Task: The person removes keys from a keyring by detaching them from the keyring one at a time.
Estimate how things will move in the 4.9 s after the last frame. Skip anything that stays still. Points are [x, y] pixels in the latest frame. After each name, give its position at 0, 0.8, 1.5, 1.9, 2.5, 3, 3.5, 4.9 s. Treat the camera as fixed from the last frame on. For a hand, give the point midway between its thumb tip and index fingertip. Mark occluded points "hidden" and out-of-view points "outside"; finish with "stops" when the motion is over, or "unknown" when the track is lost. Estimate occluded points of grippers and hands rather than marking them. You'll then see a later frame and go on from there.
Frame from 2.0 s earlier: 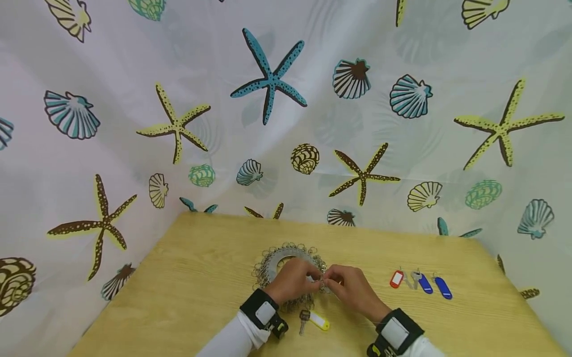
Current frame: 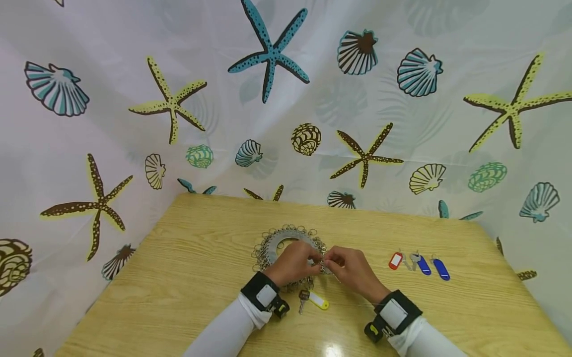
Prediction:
plain yellow key tag: hidden hidden [372, 247] [385, 254] stops
key with yellow and white tag: [311, 298] [311, 298] [311, 298] [311, 298] [311, 298] [311, 298] [310, 297] [316, 267]
left hand: [324, 259] [321, 263] [326, 271] [324, 273] [326, 270] [315, 268] [311, 260] [315, 268]
right hand: [324, 257] [326, 256] [367, 237] [377, 239] [381, 239] [343, 250] [314, 285] [313, 261]

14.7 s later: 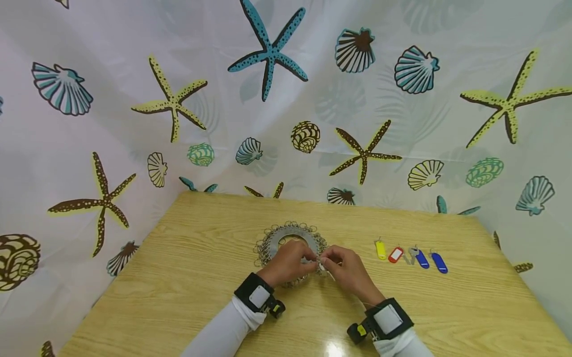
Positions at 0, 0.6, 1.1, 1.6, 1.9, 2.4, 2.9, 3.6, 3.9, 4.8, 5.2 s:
key with yellow and white tag: [323, 268] [322, 269] [322, 269] [323, 270] [321, 270] [322, 270] [322, 269] [322, 269] [325, 266] [363, 247] [368, 250]
right hand: [321, 256] [319, 257] [319, 257] [320, 257] [318, 258] [320, 257] [319, 257] [319, 257] [325, 252] [359, 231] [363, 235]

